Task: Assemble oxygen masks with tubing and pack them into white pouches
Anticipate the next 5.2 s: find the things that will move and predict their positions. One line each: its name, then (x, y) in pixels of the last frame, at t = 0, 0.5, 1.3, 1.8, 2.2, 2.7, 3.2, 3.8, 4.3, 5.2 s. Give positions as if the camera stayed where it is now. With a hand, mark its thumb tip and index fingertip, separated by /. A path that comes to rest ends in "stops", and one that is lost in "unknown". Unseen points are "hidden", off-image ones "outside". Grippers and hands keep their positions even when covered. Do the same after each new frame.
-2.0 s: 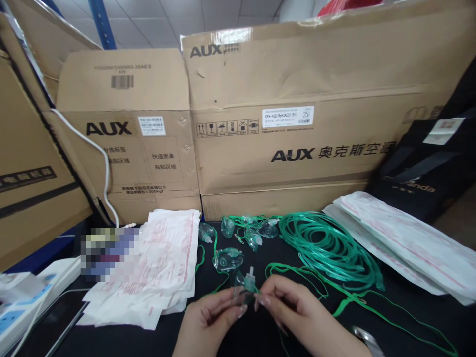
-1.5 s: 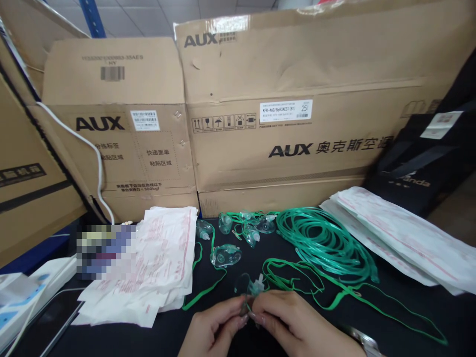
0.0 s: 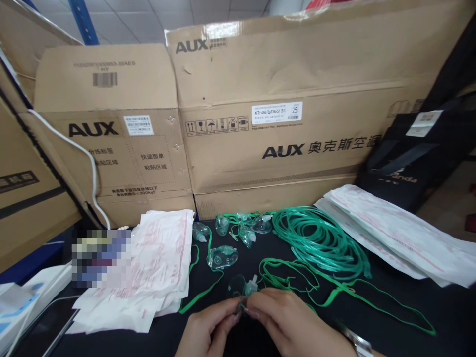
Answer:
left hand: (236, 317)/(251, 300) (236, 317)/(250, 301) (237, 322)/(252, 307) (235, 321)/(250, 302) (229, 322)/(250, 300) (227, 322)/(247, 301) (228, 323)/(249, 306) (229, 307)/(241, 291) (229, 304)/(232, 287) (242, 308)/(235, 324)
right hand: (257, 310)/(254, 327) (256, 313)/(250, 331) (260, 316)/(248, 334) (255, 308)/(253, 321) (255, 310)/(253, 325) (251, 311)/(245, 320) (248, 319)/(241, 328) (250, 294)/(248, 304) (247, 294)/(249, 304) (251, 280)/(252, 291)

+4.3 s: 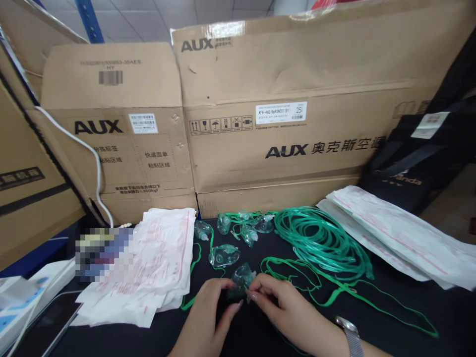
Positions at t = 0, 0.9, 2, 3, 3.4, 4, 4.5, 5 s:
clear green oxygen mask: (242, 283) (236, 287) (243, 308) stops
green elastic strap: (296, 278) (298, 280) (297, 281) (299, 289) stops
left hand: (231, 302)/(235, 285) (244, 306)/(237, 321) (237, 305)/(246, 304) (235, 299)/(244, 312) (235, 303)/(245, 310) (236, 303)/(247, 307) (236, 304)/(246, 313) (236, 305)/(246, 313)
right hand: (250, 292)/(252, 302) (254, 278)/(254, 289) (250, 297)/(250, 311) (251, 303)/(250, 319) (253, 307)/(248, 316) (253, 311)/(247, 321) (253, 312)/(248, 323) (253, 314)/(247, 326)

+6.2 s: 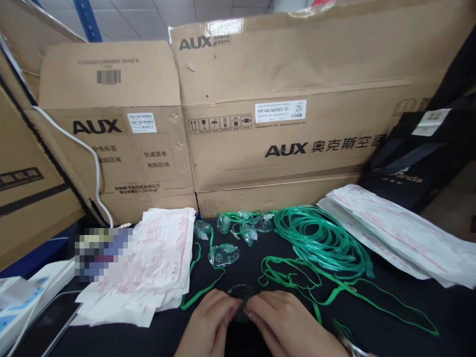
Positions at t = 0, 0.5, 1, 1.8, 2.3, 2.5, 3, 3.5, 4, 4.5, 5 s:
clear green oxygen mask: (241, 302) (241, 302) (241, 298) (238, 299) (242, 307) (242, 317) (241, 326) (241, 324) (238, 301) (242, 314) (250, 334)
green elastic strap: (300, 288) (300, 288) (299, 287) (298, 288) (298, 285) (298, 286) (299, 288) (298, 287) (270, 339) (261, 343) (263, 345)
left hand: (231, 310)/(243, 312) (227, 310)/(241, 312) (230, 301)/(239, 312) (229, 308)/(244, 320) (232, 296)/(235, 315) (233, 297)/(232, 321) (232, 302)/(230, 326) (230, 312)/(238, 327) (232, 309)/(241, 316) (242, 320)/(244, 332) (250, 330)/(252, 340)
right hand: (259, 313)/(252, 324) (257, 313)/(251, 325) (257, 308)/(251, 321) (250, 309)/(252, 326) (261, 305)/(248, 312) (261, 315)/(248, 318) (257, 315)/(251, 324) (256, 316)/(252, 330) (250, 283)/(253, 291) (249, 320)/(253, 336) (254, 311)/(259, 329)

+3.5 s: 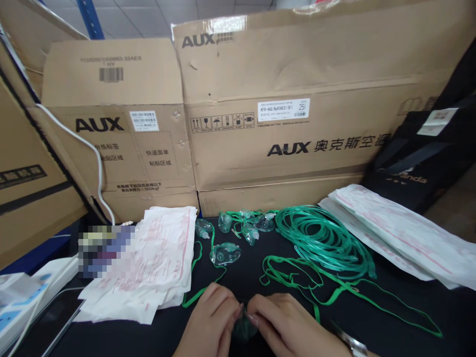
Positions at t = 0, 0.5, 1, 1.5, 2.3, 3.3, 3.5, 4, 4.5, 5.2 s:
clear green oxygen mask: (242, 322) (240, 300) (243, 313) (252, 332) (250, 312) (233, 314) (234, 306) (248, 335) (252, 332) (240, 318)
green elastic strap: (300, 287) (271, 338) (263, 342) (265, 344) (233, 316) (281, 304) (282, 308) (270, 306) (261, 297) (267, 272)
left hand: (232, 310)/(240, 325) (233, 308)/(243, 315) (243, 319)/(246, 331) (252, 329)/(254, 339) (228, 290)/(235, 301) (233, 313)/(234, 309) (240, 312)/(237, 313) outside/(249, 349) (257, 356)/(250, 347) (250, 311)/(236, 320)
right hand: (258, 316)/(253, 329) (252, 282)/(255, 291) (250, 319)/(255, 335) (256, 311)/(260, 328) (258, 284)/(243, 292) (270, 253)/(272, 259) (264, 274)/(274, 277) (257, 287)/(262, 282) (262, 285)/(266, 286) (293, 228)/(285, 222)

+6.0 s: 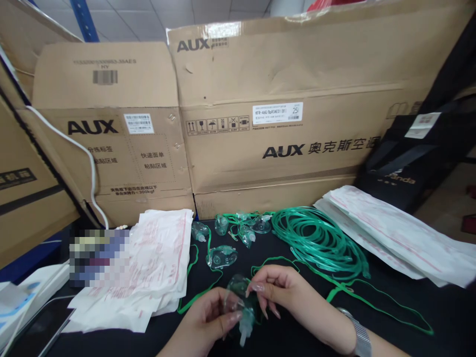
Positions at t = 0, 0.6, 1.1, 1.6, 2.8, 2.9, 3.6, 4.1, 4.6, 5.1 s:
clear green oxygen mask: (239, 307) (246, 333) (240, 334) (239, 333) (246, 344) (246, 343) (250, 339) (248, 331) (242, 301) (247, 271)
green elastic strap: (259, 307) (253, 298) (261, 343) (259, 345) (270, 339) (270, 340) (261, 323) (255, 297) (253, 303) (261, 287)
left hand: (244, 316)/(243, 309) (244, 314)/(240, 329) (237, 296)/(227, 320) (238, 299)/(227, 322) (243, 313)/(234, 336) (243, 314)/(234, 335) (247, 324)/(245, 346) (243, 313)/(239, 335) (215, 280)/(234, 283) (220, 289)/(232, 277)
right hand: (250, 285)/(252, 294) (253, 304)/(261, 321) (251, 312)/(260, 325) (253, 314)/(259, 327) (247, 321)/(252, 321) (246, 318)/(250, 319) (241, 299)/(254, 309) (256, 264)/(262, 277) (262, 292)/(259, 311) (266, 265)/(260, 276)

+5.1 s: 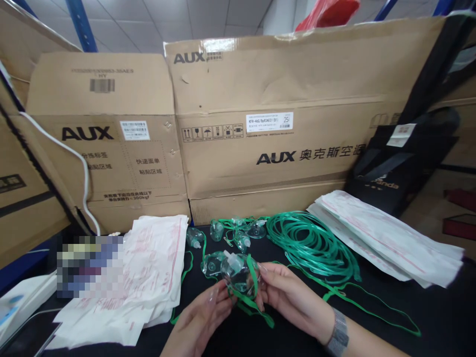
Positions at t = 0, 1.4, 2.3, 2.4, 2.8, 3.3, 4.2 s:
clear green oxygen mask: (241, 277) (238, 317) (235, 325) (237, 327) (238, 324) (230, 335) (237, 337)
green elastic strap: (254, 293) (248, 334) (255, 338) (257, 336) (245, 347) (221, 348) (250, 354)
coiled green oxygen tubing: hidden (305, 213) (248, 271) (246, 269) (247, 274) (250, 264) (242, 267)
left hand: (213, 296)/(226, 284) (230, 311)/(233, 316) (217, 333)/(226, 332) (220, 341)/(228, 337) (234, 323)/(232, 330) (232, 309)/(226, 326) outside/(241, 328)
right hand: (259, 270)/(254, 281) (305, 211)/(308, 217) (277, 246)/(287, 261) (276, 243)/(285, 258) (262, 251)/(273, 272) (268, 241)/(273, 254) (261, 258)/(263, 270)

